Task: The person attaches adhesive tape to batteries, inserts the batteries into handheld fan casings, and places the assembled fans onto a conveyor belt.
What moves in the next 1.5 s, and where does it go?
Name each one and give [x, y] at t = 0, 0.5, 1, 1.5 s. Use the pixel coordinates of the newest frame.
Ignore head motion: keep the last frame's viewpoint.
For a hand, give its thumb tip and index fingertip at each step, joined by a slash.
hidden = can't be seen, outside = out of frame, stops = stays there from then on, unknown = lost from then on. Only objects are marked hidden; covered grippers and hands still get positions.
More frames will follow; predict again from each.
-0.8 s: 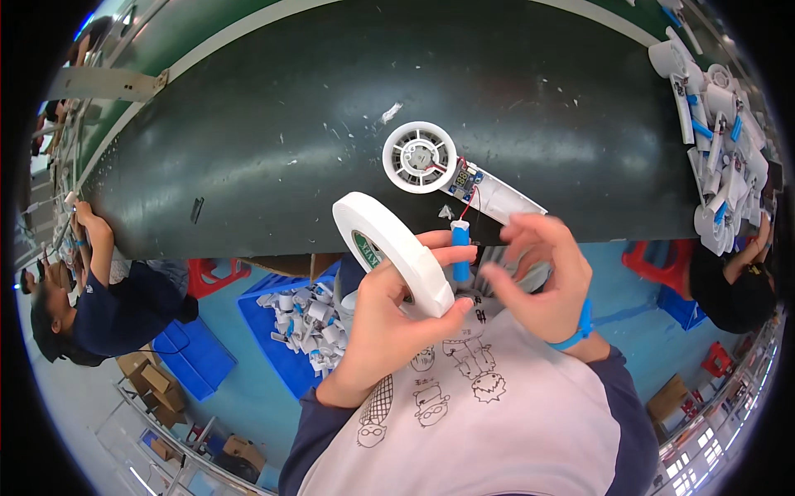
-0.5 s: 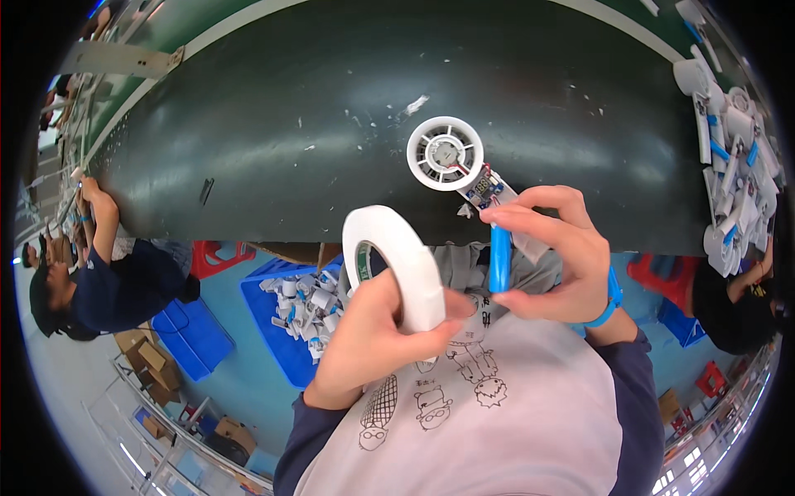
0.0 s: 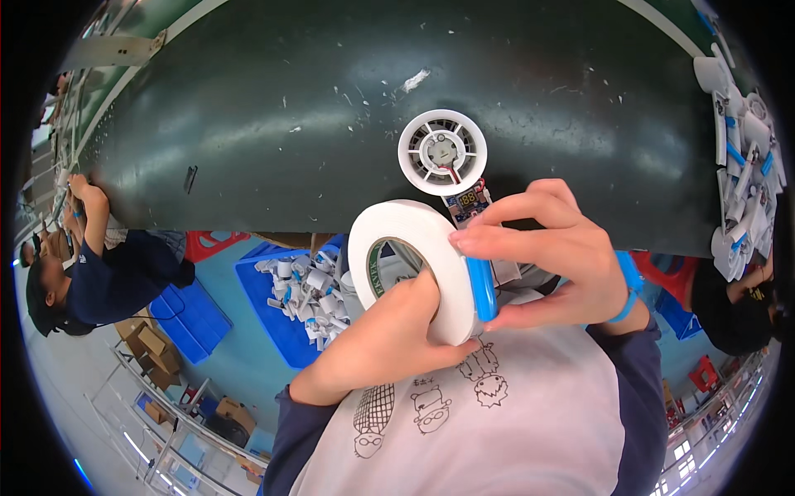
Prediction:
white tape roll: [410, 270] [402, 283] [461, 278] [430, 290]
blue cylindrical battery: [481, 285] [482, 251] [564, 236] [484, 266]
white handheld fan casing: [460, 186] [480, 165] [490, 171] [471, 182]
left hand: [476, 346]/[468, 270] [456, 357]/[458, 299] [514, 329]/[522, 267] [468, 350]/[486, 316]
right hand: [499, 309]/[472, 247] [467, 291]/[514, 201] [598, 261]/[571, 184] [503, 290]/[485, 249]

